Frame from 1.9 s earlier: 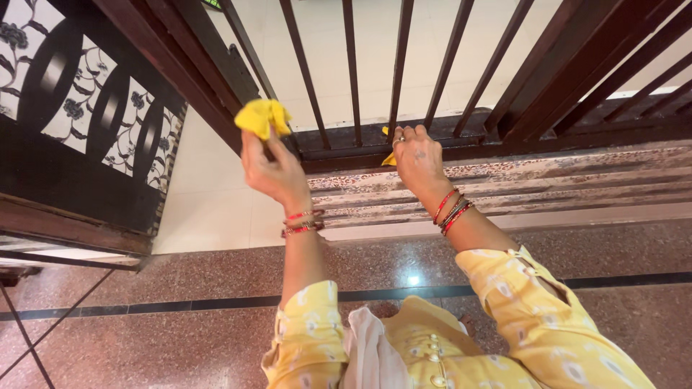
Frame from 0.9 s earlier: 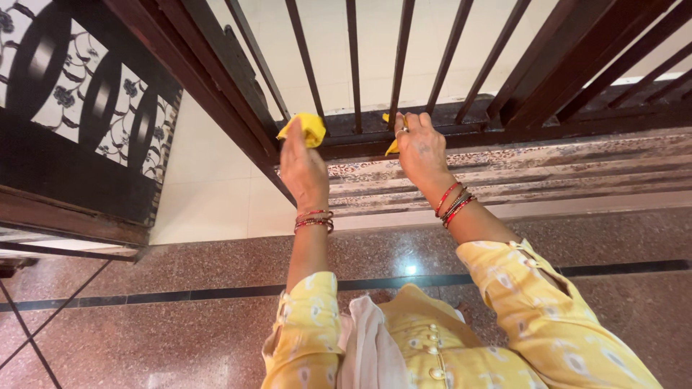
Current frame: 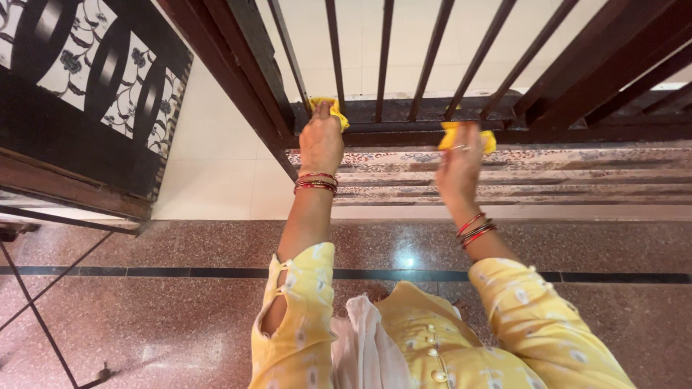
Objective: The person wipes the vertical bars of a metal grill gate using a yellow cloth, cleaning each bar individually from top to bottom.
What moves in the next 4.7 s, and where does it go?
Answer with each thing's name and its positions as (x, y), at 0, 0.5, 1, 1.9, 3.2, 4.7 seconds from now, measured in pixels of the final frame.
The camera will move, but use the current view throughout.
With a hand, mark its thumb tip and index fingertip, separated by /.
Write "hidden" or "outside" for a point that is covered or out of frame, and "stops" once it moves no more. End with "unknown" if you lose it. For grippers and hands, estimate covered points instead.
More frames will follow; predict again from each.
yellow cloth: (330, 110) (331, 113) (326, 113) (325, 118) (391, 103) (443, 104)
yellow cloth: (466, 137) (381, 142) (400, 142) (525, 115) (480, 62) (477, 126)
left hand: (328, 126)/(330, 108) (332, 128)/(330, 116) (326, 128)/(327, 117) (336, 134)/(331, 135) (400, 104)/(388, 106) (442, 119)/(437, 121)
right hand: (453, 153)/(463, 121) (348, 160)/(343, 145) (370, 151)/(359, 127) (545, 126)/(554, 95) (497, 68)/(512, 23) (495, 113)/(495, 101)

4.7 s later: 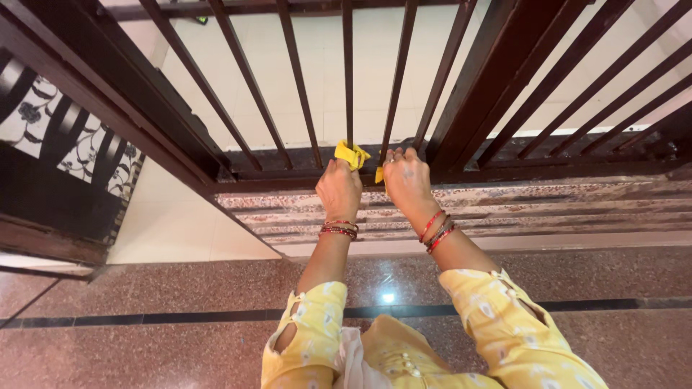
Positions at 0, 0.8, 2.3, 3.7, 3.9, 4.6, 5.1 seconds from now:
yellow cloth: (350, 155) (314, 125) (288, 162) (220, 144) (234, 161) (252, 184) (282, 177)
yellow cloth: (379, 174) (383, 171) (386, 172) (393, 176) (392, 176) (390, 178) (374, 187)
left hand: (351, 167)/(347, 169) (324, 125)/(308, 111) (294, 164)/(288, 176) (229, 152)/(226, 149) (238, 171)/(237, 169) (254, 203)/(249, 192) (305, 189)/(268, 162)
right hand: (392, 162)/(392, 152) (398, 166)/(397, 152) (401, 161)/(401, 150) (407, 163)/(412, 159) (407, 167)/(411, 160) (409, 179)/(403, 156) (386, 203)/(374, 179)

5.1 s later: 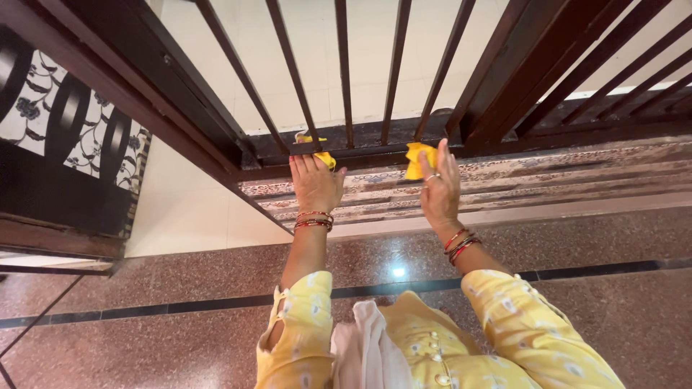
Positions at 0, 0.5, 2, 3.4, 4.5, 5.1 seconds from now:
yellow cloth: (321, 157) (318, 148) (371, 148) (380, 150) (376, 127) (374, 141)
yellow cloth: (419, 160) (375, 167) (464, 156) (467, 92) (423, 123) (426, 124)
left hand: (345, 168)/(306, 142) (335, 203)/(306, 143) (397, 211)/(359, 143) (404, 207)/(368, 140) (371, 151)/(370, 121) (372, 157)/(365, 137)
right hand: (432, 175)/(421, 151) (344, 170)/(328, 158) (478, 155)/(476, 136) (468, 89)/(474, 76) (427, 145)/(424, 127) (431, 148)/(425, 125)

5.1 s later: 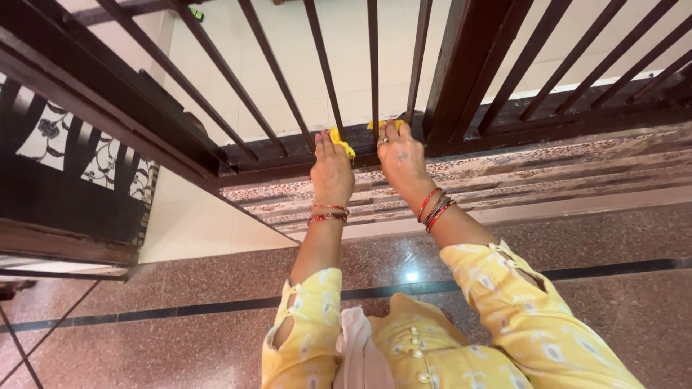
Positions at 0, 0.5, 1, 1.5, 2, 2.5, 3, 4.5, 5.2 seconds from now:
yellow cloth: (341, 144) (346, 150) (342, 148) (338, 155) (346, 145) (348, 138) (326, 59) (304, 106) (281, 146)
yellow cloth: (385, 125) (387, 115) (375, 134) (409, 93) (398, 117) (382, 107) (389, 125) (387, 138) (387, 137)
left hand: (339, 159)/(332, 141) (338, 157)/(339, 152) (335, 157)/(336, 149) (331, 165)/(332, 157) (341, 151)/(340, 145) (349, 150)/(346, 132) (336, 73)/(313, 44) (307, 108)/(305, 117) (277, 154)/(285, 156)
right hand: (392, 148)/(385, 127) (397, 128)/(393, 112) (384, 144)/(371, 136) (413, 112)/(404, 93) (410, 128)/(404, 114) (392, 128)/(379, 118) (385, 153)/(381, 148) (399, 141)/(392, 132) (395, 140)/(390, 130)

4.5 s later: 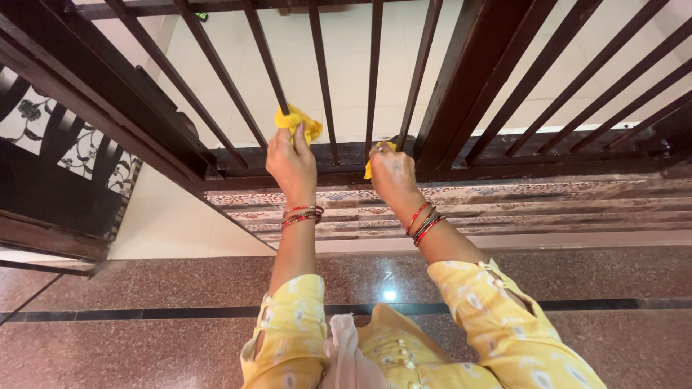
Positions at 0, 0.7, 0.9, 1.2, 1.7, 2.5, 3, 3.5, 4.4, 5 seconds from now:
yellow cloth: (296, 122) (269, 157) (253, 116) (261, 126) (283, 161) (247, 143) (210, 168) (220, 151) (257, 170) (265, 170)
yellow cloth: (374, 161) (374, 161) (375, 162) (376, 161) (376, 162) (380, 163) (384, 165) (384, 164) (398, 168) (305, 189)
left hand: (300, 124)/(296, 133) (264, 164)/(271, 167) (249, 117)/(237, 110) (262, 122)/(256, 123) (277, 161)/(274, 158) (246, 145)/(237, 141) (205, 173)/(194, 163) (217, 152)/(217, 150) (253, 183)/(244, 159) (258, 180)/(250, 161)
right hand: (385, 165)/(379, 156) (381, 164)/(377, 154) (382, 164)/(378, 155) (384, 165)/(379, 156) (384, 162)/(382, 156) (388, 164)/(387, 158) (391, 164)/(391, 158) (393, 165)/(390, 161) (400, 191)/(393, 181) (313, 200)/(304, 177)

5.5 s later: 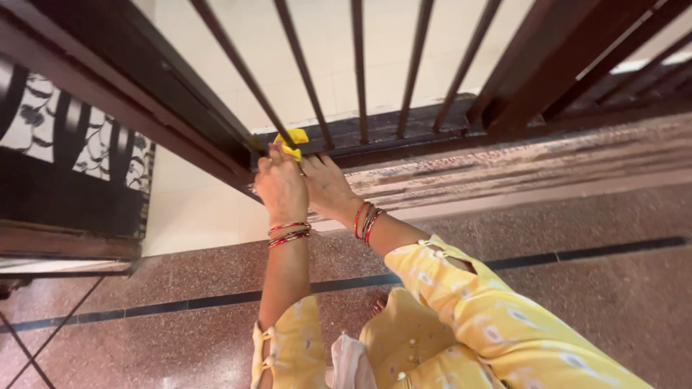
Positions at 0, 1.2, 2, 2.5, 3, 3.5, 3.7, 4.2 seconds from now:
yellow cloth: (289, 150) (467, 133) (474, 136) (477, 139) (477, 139) (480, 139) (479, 138) (483, 135)
yellow cloth: (294, 136) (509, 130) outside (621, 111) outside (676, 107) (665, 113) (611, 114)
left hand: (287, 163)/(276, 142) (471, 150)/(454, 127) (489, 207)/(460, 126) (496, 212)/(461, 128) (497, 212)/(461, 126) (506, 211)/(464, 128) (504, 212)/(465, 128) (506, 209)/(469, 125)
right hand: (302, 186)/(294, 161) (510, 160)/(506, 132) (690, 110)/outside (615, 129)/(621, 112) outside (657, 127)/(671, 104) (646, 141)/(659, 112) (602, 158)/(604, 130)

